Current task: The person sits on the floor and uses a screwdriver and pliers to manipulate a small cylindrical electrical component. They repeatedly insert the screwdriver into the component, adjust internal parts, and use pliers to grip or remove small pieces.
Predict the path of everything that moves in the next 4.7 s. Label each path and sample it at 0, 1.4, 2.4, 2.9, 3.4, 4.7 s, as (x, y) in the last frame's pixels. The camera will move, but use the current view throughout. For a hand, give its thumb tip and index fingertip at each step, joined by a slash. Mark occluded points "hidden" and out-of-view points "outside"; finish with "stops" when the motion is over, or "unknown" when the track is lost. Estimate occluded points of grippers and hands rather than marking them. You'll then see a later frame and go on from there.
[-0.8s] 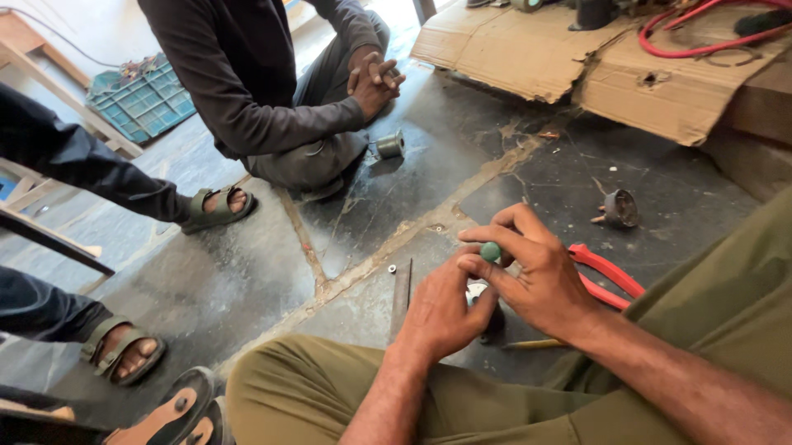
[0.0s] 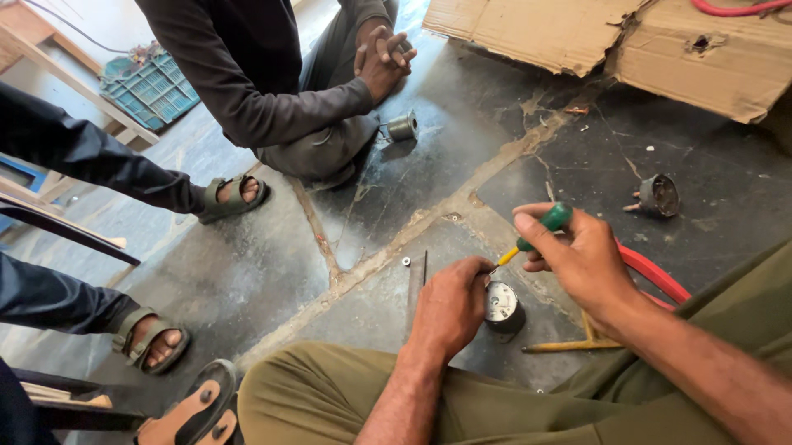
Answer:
green-handled screwdriver with yellow shaft: (530, 239) (609, 181) (605, 185) (604, 183) (618, 173) (515, 250)
left hand: (483, 277)/(490, 268) (479, 282)/(493, 266) (478, 286)/(489, 266) (479, 284)/(488, 270) (479, 278)/(494, 266) (526, 329)/(486, 279)
right hand: (522, 225)/(516, 219) (671, 161)/(632, 179) (663, 165)/(631, 184) (663, 159)/(631, 179) (665, 151)/(656, 161) (508, 262)/(517, 229)

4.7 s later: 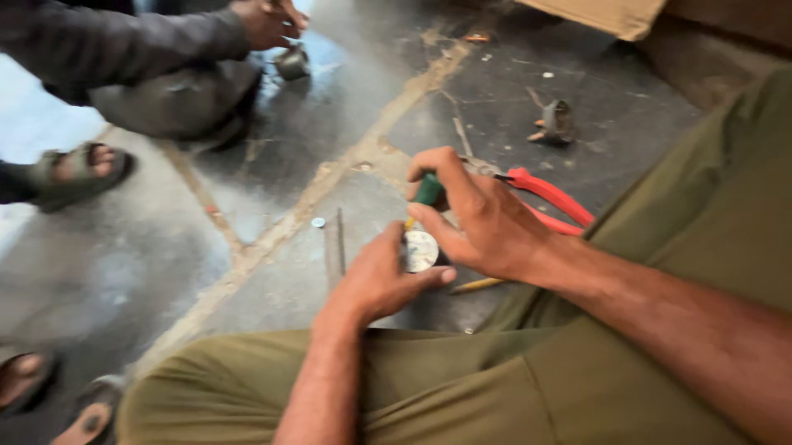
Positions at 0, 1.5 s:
left hand: (447, 278)/(404, 231) (429, 264)/(427, 231)
right hand: (418, 213)/(422, 173) (405, 281)/(388, 252)

